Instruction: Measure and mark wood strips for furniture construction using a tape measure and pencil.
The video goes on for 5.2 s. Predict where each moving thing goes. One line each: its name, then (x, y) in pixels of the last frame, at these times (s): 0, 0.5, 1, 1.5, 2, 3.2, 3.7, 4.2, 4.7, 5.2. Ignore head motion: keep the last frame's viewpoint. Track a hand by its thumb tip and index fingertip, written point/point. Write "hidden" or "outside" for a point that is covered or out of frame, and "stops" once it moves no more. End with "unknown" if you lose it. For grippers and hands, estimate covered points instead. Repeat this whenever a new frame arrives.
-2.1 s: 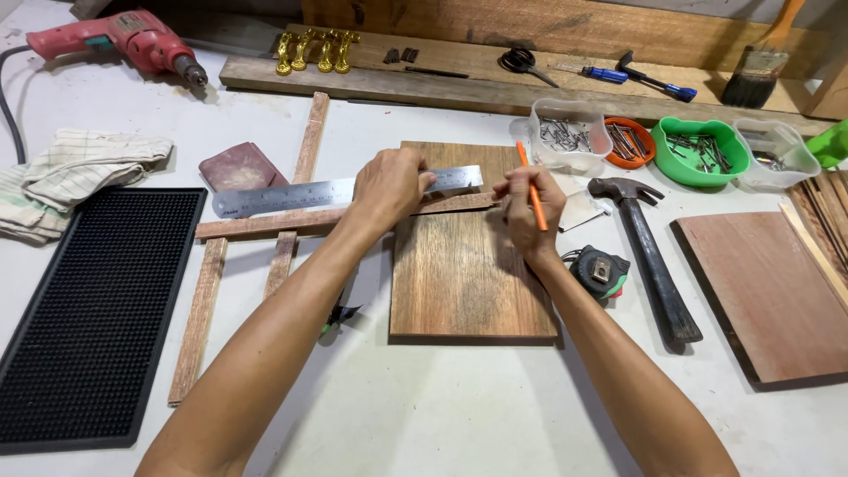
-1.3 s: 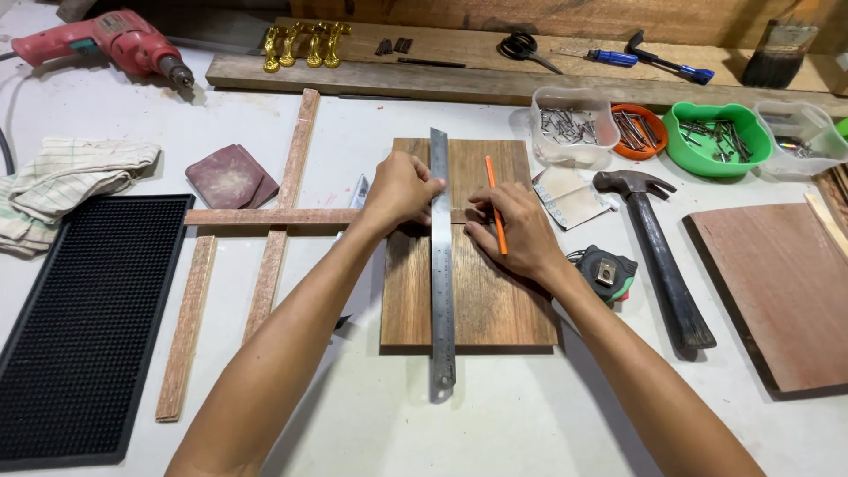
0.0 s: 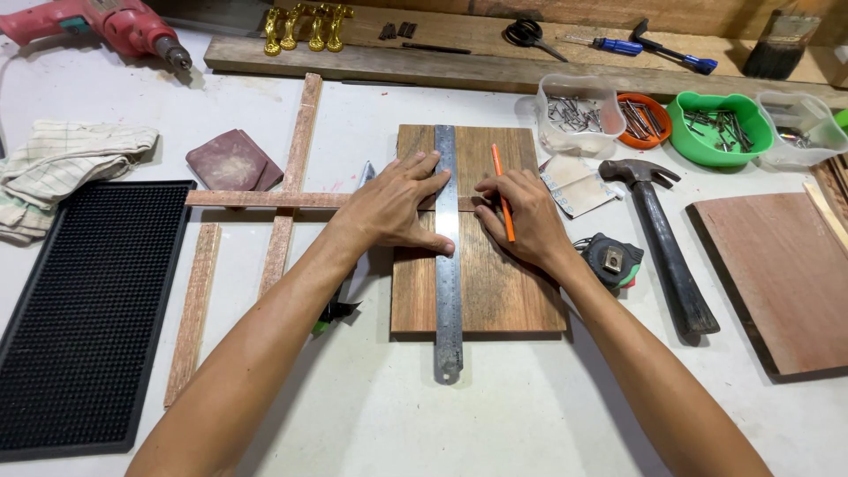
orange pencil: (504, 193) (503, 194) (503, 195) (502, 195) (509, 167) (502, 180) (507, 167) (501, 165) (501, 180) (487, 174)
right hand: (480, 210)/(482, 191) (481, 212)/(483, 192) (481, 212)/(484, 194) (479, 212)/(485, 194) (481, 166)/(480, 189) (470, 180)/(478, 199) (475, 164)/(486, 185) (471, 167)/(478, 185) (469, 182)/(478, 201) (477, 194)/(490, 181)

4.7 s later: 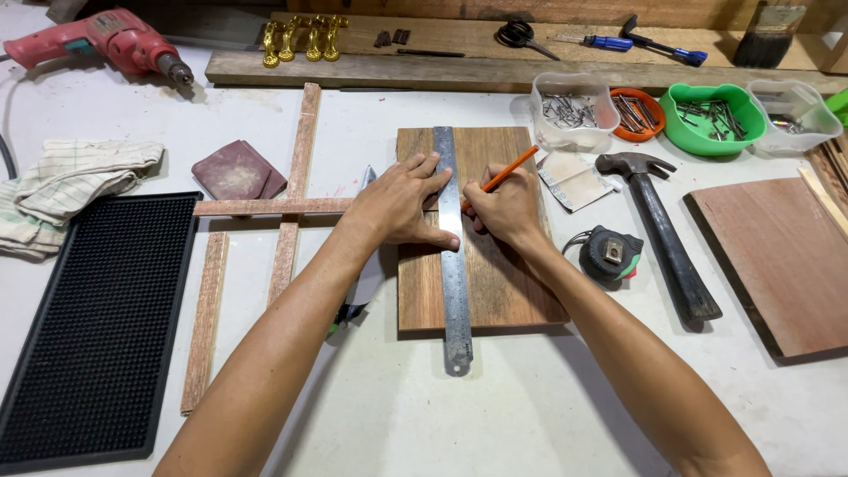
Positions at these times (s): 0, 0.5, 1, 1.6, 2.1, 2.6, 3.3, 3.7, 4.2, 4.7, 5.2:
steel ruler: (452, 246) (452, 246) (453, 247) (451, 254) (437, 257) (406, 245) (390, 253) (420, 225) (636, 258) (820, 340) outside
orange pencil: (500, 178) (486, 173) (493, 171) (487, 175) (489, 175) (489, 173) (479, 171) stops
left hand: (457, 260)/(445, 170) (456, 262)/(445, 172) (457, 262)/(446, 171) (456, 263)/(445, 181) (462, 239)/(421, 212) (426, 238)/(394, 209) (410, 256)/(388, 233) (431, 211)/(422, 193) (629, 242)/(617, 229) (808, 325)/(788, 306) (840, 276)/(822, 269)
right hand: (469, 180)/(479, 199) (477, 192)/(489, 179) (483, 176)/(493, 165) (466, 230)/(464, 205) (462, 252)/(461, 205) (440, 253)/(445, 192) (412, 260)/(411, 191) (438, 238)/(439, 150) (625, 266)/(662, 180) (786, 347)/outside (825, 298)/outside

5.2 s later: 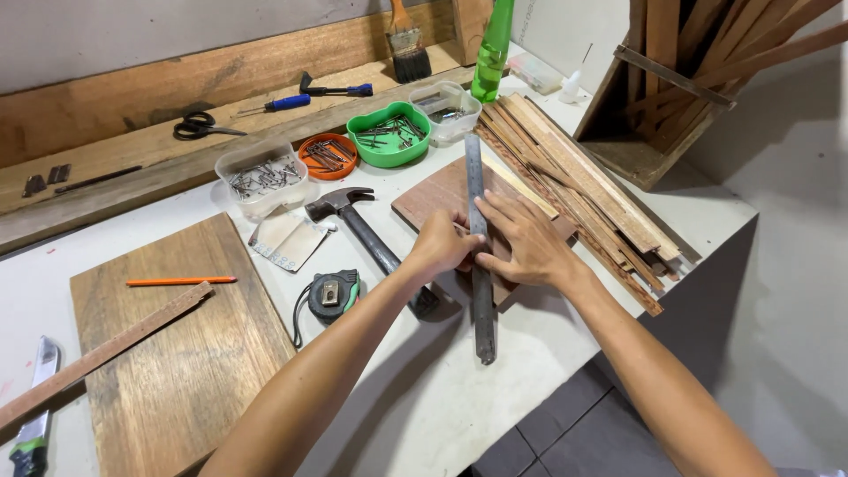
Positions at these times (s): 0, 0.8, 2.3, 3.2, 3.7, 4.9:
steel ruler: (480, 246) (478, 240) (421, 283) stops
long reddish wood strip: (73, 372) (73, 372) (79, 367) (81, 366) (156, 337) (175, 319)
left hand: (483, 238)/(475, 236) (478, 235)/(460, 234) (79, 388)/(59, 359) outside (86, 375)/(85, 378) (24, 381)/(87, 384)
right hand: (479, 259)/(481, 198) (477, 252)/(480, 203) (133, 371)/(100, 338) (37, 378)/(28, 366) (123, 354)/(83, 339) (143, 323)/(93, 321)

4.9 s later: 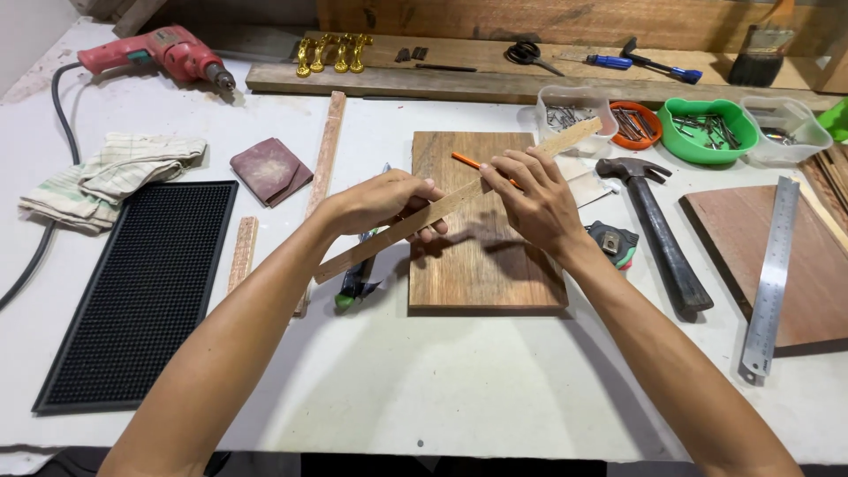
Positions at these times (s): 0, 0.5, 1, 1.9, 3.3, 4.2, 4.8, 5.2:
long reddish wood strip: (457, 199) (383, 223) (319, 212) (298, 187) (308, 201) (328, 224) hidden hidden
left hand: (430, 186)/(448, 211) (383, 221)/(391, 198) (324, 214)/(330, 202) (303, 195)/(308, 184) (323, 207)/(313, 195) (600, 240)/(588, 225) (789, 346)/(821, 322) outside
right hand: (503, 187)/(483, 167) (403, 177)/(406, 169) (355, 231)/(341, 183) (326, 209)/(316, 176) (338, 214)/(337, 183) (630, 263)/(637, 233) outside outside

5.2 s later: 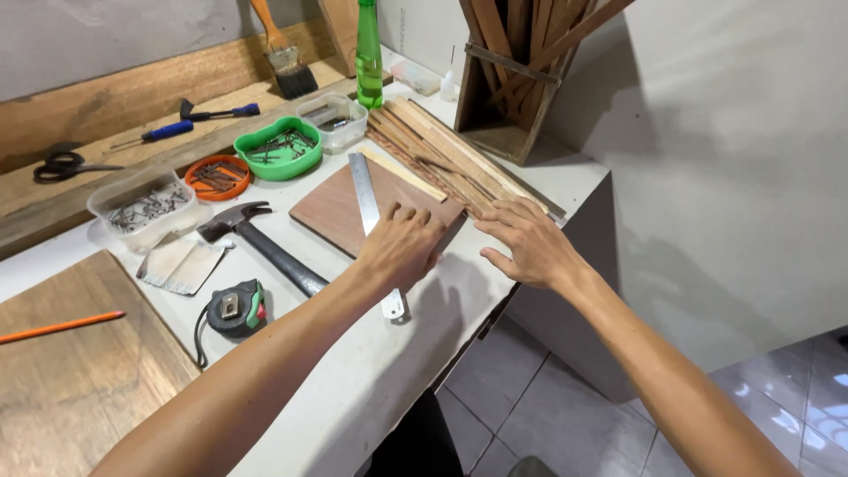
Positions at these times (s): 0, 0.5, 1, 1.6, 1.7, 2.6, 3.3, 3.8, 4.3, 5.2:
pale wood strip: hidden (456, 144) (456, 144) (450, 140) (451, 139) (449, 146) (452, 175) (445, 186) stops
left hand: (436, 257)/(431, 229) (461, 167)/(458, 144) (454, 152)/(456, 146) (460, 143)/(468, 133) (464, 140)/(465, 134) (449, 150)/(457, 139) (454, 158)/(452, 146) (447, 146)/(460, 141) (450, 137)/(450, 136) (439, 160)/(434, 152)
right hand: (484, 253)/(479, 226) (496, 183)/(494, 153) (478, 177)/(490, 163) (495, 169)/(501, 163) (502, 169)/(509, 162) (488, 182)/(496, 177) (485, 172)/(487, 159) (480, 175)/(479, 152) (475, 171)/(474, 158) (488, 171)/(491, 158)

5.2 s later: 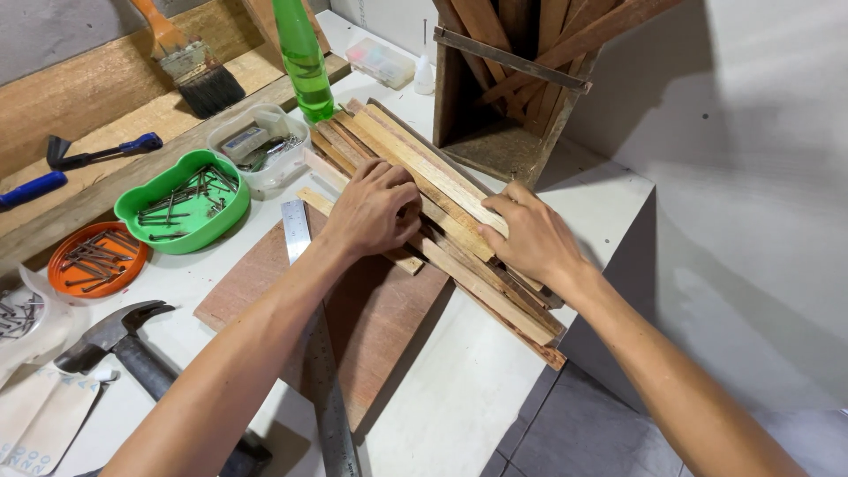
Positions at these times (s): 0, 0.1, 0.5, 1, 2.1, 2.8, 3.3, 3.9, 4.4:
brown wood strip with pale face: (457, 196) (457, 196) (456, 189) (467, 187) (478, 303) (50, 448) outside outside outside
left hand: (414, 220)/(406, 210) (416, 211)/(411, 203) (432, 198)/(433, 178) (442, 173)/(442, 160) (458, 306)/(471, 283) (37, 454)/(6, 447) outside outside outside
right hand: (483, 230)/(489, 208) (488, 224)/(492, 205) (492, 225)/(494, 214) (504, 216)/(505, 212) (575, 328)/(571, 333) (203, 397)/(184, 420) outside outside outside

